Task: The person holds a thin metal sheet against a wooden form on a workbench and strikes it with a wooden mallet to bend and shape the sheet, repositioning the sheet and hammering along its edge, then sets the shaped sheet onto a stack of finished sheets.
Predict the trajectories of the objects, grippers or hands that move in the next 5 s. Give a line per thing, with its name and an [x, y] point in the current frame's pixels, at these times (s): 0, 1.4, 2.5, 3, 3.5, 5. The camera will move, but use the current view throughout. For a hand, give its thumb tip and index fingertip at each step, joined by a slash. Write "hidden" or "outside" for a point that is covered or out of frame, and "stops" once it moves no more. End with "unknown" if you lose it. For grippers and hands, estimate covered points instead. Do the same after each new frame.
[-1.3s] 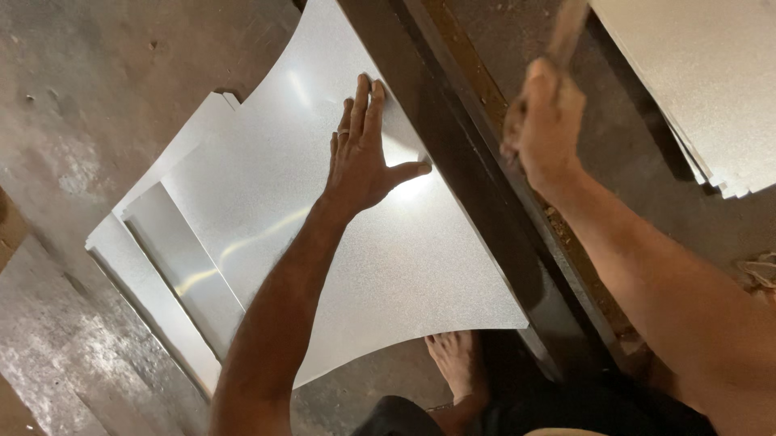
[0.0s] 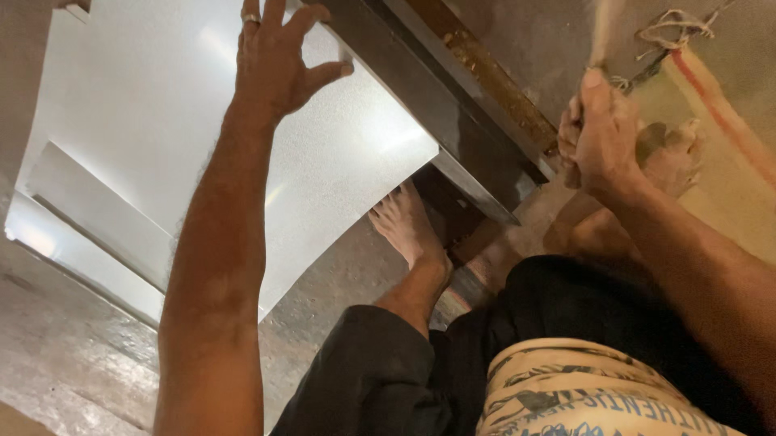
metal sheet with curved sides: [212, 139] [218, 123] [215, 113] [211, 105] [269, 126] outside
worn, cracked wooden mallet: [603, 36] [459, 47] outside outside hidden [679, 59]
left hand: [345, 74]/[323, 22] [328, 60]/[310, 13] [314, 53]/outside [315, 54]/outside [222, 280]/[182, 312] outside
right hand: [571, 102]/[561, 130] [499, 98]/[512, 117] outside/[463, 12] [439, 10]/[455, 44] [515, 85]/[527, 93] outside

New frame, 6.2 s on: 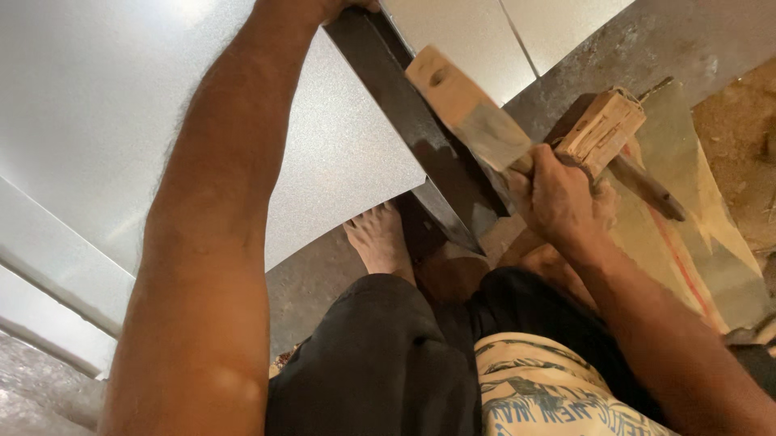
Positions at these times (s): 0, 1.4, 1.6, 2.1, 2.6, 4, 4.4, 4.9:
metal sheet with curved sides: [521, 24] outside outside outside outside outside outside outside
smooth wooden mallet: [485, 131] [462, 34] outside outside outside outside outside outside
left hand: [377, 6]/outside [459, 161]/[437, 102] [461, 156]/[439, 98] [459, 152]/[441, 98] [440, 84]/[419, 28] [412, 35]/outside [428, 79]/[410, 42] [426, 76]/[406, 45]
right hand: [507, 161]/[527, 157] [490, 78]/[506, 85] [478, 53]/[491, 70] [446, 21]/[469, 30] outside outside outside [487, 77]/[499, 101]

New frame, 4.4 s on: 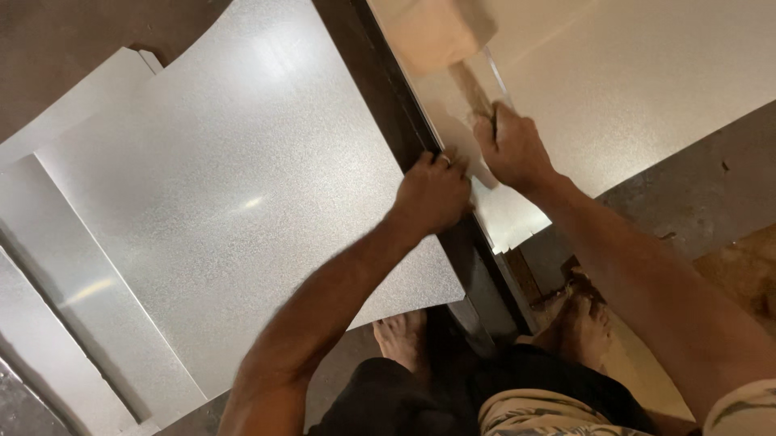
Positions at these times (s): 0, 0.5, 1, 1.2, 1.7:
metal sheet with curved sides: [594, 73] [649, 38] outside outside outside
smooth wooden mallet: [461, 67] [554, 164] [647, 162] [671, 162] hidden
left hand: [470, 213]/[458, 182] [469, 210]/[455, 184] [521, 154]/[515, 117] [530, 161]/[544, 130] [138, 309]/[92, 329]
right hand: [476, 111]/[487, 127] [517, 214]/[525, 234] [584, 188]/[580, 193] [601, 208]/[613, 212] [576, 267]/[595, 256]

